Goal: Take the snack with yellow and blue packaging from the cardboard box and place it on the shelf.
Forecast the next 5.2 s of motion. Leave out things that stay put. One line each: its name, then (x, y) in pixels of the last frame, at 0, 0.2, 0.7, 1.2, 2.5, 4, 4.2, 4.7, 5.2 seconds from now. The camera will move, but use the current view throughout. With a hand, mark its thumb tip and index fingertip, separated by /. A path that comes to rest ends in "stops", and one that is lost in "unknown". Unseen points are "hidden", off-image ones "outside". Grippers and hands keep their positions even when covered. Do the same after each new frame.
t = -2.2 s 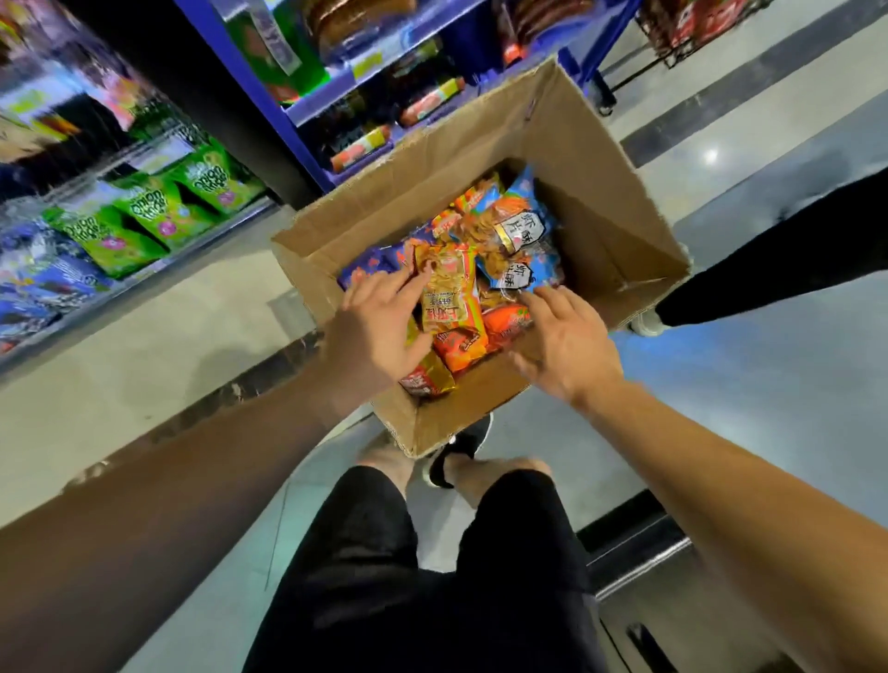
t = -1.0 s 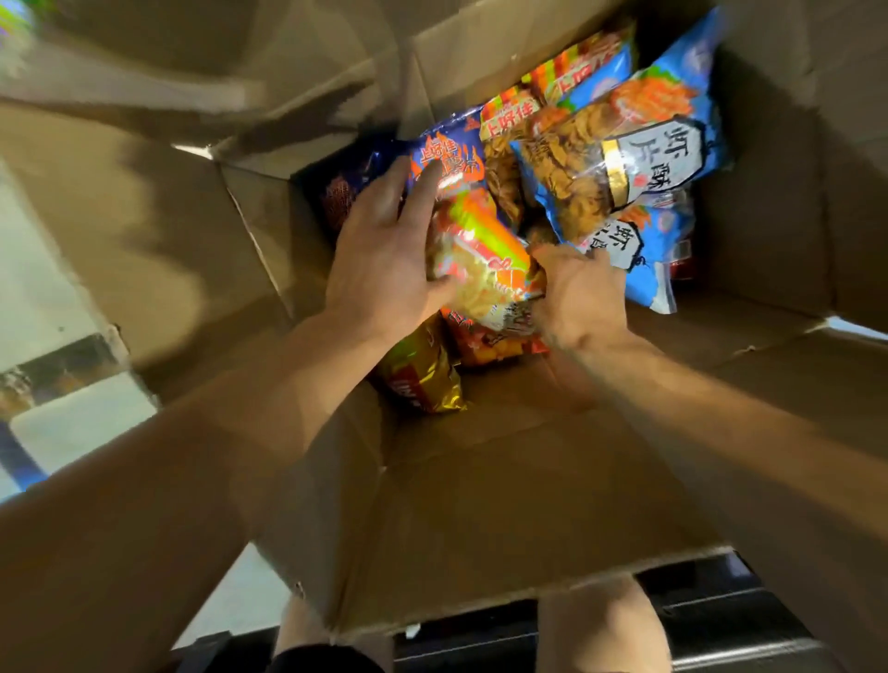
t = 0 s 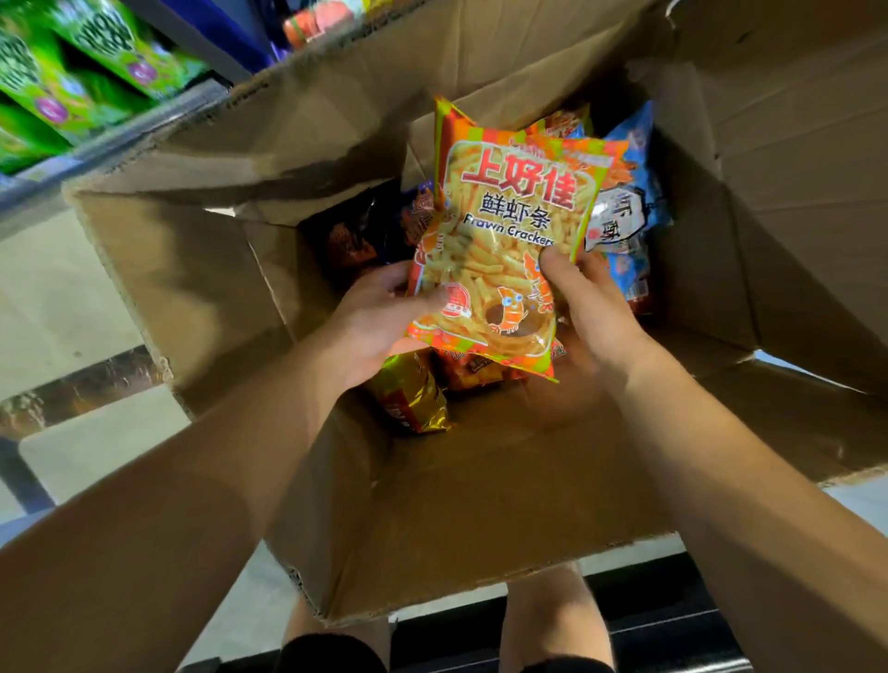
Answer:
yellow striped prawn cracker bag: (505, 243) (518, 248) (437, 262) (437, 266) hidden hidden hidden hidden hidden
blue shrimp crisp bag: (622, 194) (622, 194) (577, 199) (585, 212) hidden hidden hidden hidden hidden
left hand: (454, 297)/(453, 274) (481, 280)/(454, 253) (440, 253)/(412, 237) (442, 263)/(416, 245) unknown
right hand: (533, 250)/(547, 252) (545, 265)/(545, 246) (572, 206)/(615, 215) (580, 220)/(603, 235) unknown

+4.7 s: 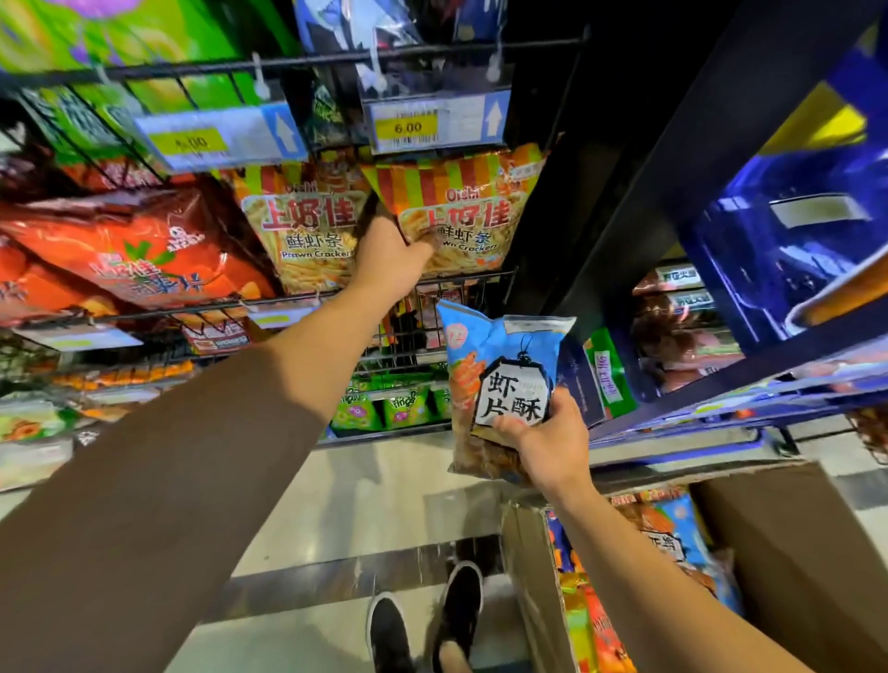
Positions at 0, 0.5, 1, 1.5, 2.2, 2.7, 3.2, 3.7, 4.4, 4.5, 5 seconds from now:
yellow striped prawn cracker bag: (458, 211) (443, 229) stops
blue shrimp crisp bag: (502, 389) (489, 436) (242, 561) outside outside outside outside outside outside outside outside
left hand: (437, 234)/(410, 242) (435, 266)/(387, 227) (184, 598)/(168, 520) outside outside outside outside outside outside outside outside
right hand: (495, 420)/(523, 400) (475, 467)/(505, 434) (241, 630)/(263, 548) outside outside outside outside outside outside stops

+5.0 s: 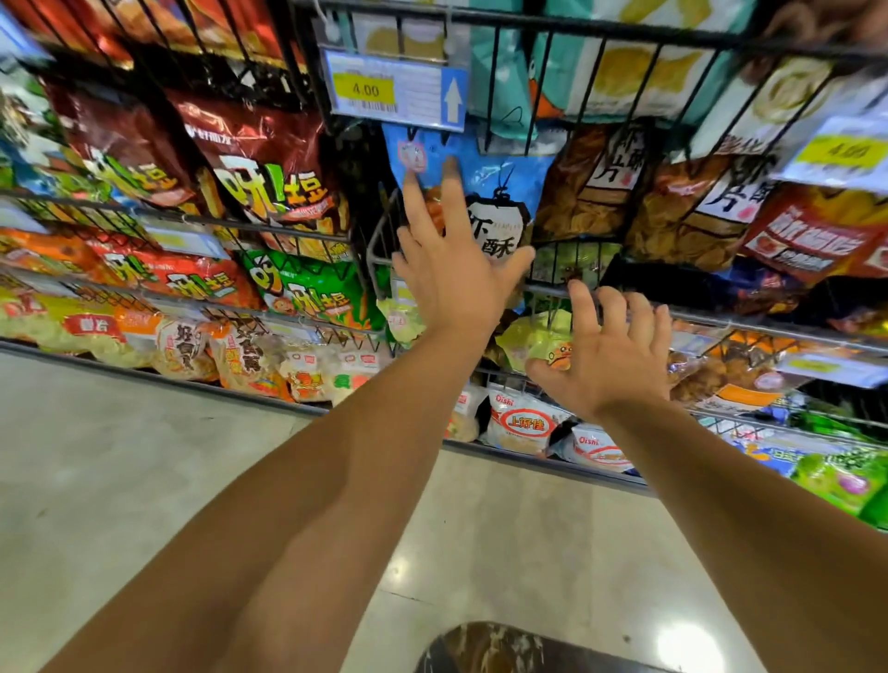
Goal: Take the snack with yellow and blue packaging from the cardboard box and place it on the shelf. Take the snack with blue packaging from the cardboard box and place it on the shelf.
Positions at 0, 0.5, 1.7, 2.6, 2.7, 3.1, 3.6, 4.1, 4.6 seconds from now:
blue shrimp crisp bag: (475, 194) (468, 199) (463, 218) (463, 218) (463, 218) hidden hidden hidden hidden
left hand: (530, 250)/(449, 167) (493, 241)/(436, 148) (441, 378)/(398, 229) unknown
right hand: (527, 351)/(580, 276) (527, 353)/(579, 273) (625, 447)/(630, 298) unknown

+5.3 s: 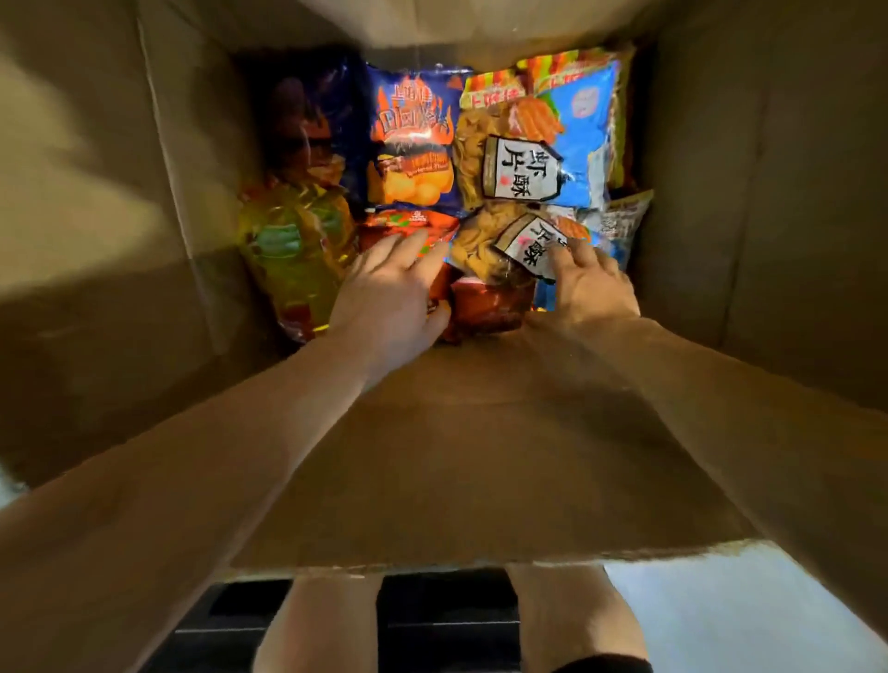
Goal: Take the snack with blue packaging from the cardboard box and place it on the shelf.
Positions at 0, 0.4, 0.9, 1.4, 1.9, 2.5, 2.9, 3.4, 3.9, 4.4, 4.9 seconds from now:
blue shrimp crisp bag: (527, 247) (527, 246) (495, 265) (421, 170) (417, 189) (14, 258) hidden hidden hidden hidden hidden
blue shrimp crisp bag: (538, 150) (538, 150) (538, 150) (538, 150) (553, 150) outside hidden hidden hidden hidden hidden
left hand: (442, 308)/(436, 239) (462, 298)/(455, 237) (497, 253)/(463, 191) (426, 196)/(388, 188) (422, 194)/(404, 185) outside/(17, 266) unknown
right hand: (524, 311)/(552, 235) (541, 282)/(552, 217) (572, 240)/(513, 208) (508, 212)/(529, 220) (505, 156)/(553, 201) (790, 330)/outside unknown

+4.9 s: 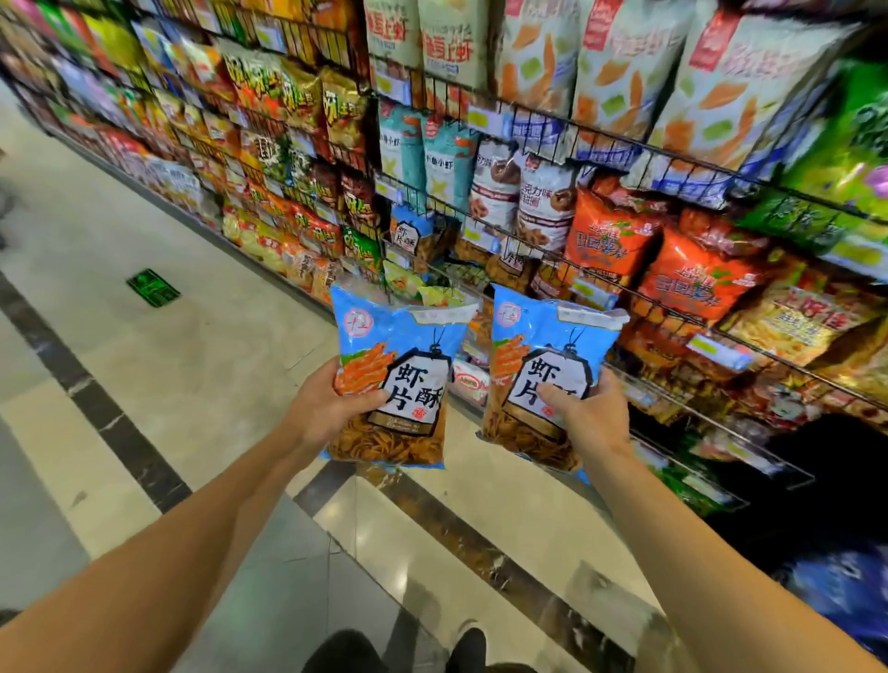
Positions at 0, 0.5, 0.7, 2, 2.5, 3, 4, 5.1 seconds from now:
blue shrimp crisp bag: (395, 377) (380, 253) (391, 231) (463, 258) (457, 252) (454, 250) (458, 243) (449, 242)
blue shrimp crisp bag: (548, 377) (471, 279) (467, 267) (469, 306) (472, 307) (470, 310) (465, 316) (469, 305)
left hand: (395, 398)/(378, 365) (378, 276)/(376, 250) (385, 251)/(392, 232) (446, 262)/(452, 252) (452, 265)/(440, 237) (443, 245)/(440, 242) (460, 264)/(460, 253) (452, 286)/(454, 271)
right hand: (535, 382)/(563, 362) (470, 296)/(497, 288) (467, 289)/(492, 283) (466, 315)/(487, 319) (466, 320)/(489, 320) (465, 324)/(486, 324) (457, 331)/(477, 327) (463, 321)/(482, 312)

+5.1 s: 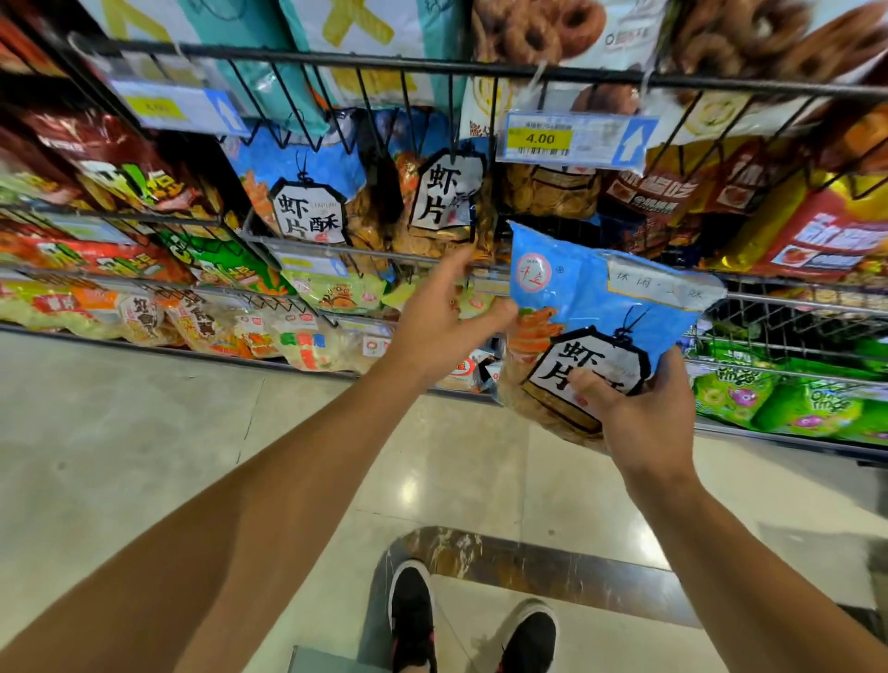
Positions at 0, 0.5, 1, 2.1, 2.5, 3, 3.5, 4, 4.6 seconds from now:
blue shrimp crisp bag: (441, 187) (441, 187) (441, 187) (437, 193) (432, 193) (423, 203) (417, 194) (399, 196) (399, 196)
blue shrimp crisp bag: (597, 347) (676, 206) (594, 226) (580, 205) (604, 209) (580, 218) stops
left hand: (511, 303)/(473, 248) (578, 260)/(565, 181) (464, 319)/(459, 242) (448, 210)/(414, 165) (447, 227)/(412, 200) (429, 238)/(393, 203) (378, 197)/(380, 137) (423, 284)/(431, 191) (394, 391)/(400, 277)
right hand: (574, 375)/(615, 335) (612, 267)/(662, 222) (572, 255)/(606, 214) (571, 216)/(613, 208) (593, 237)/(621, 204) (577, 264)/(635, 239) (566, 268)/(600, 273) (548, 310)/(568, 223) (535, 431)/(587, 306)

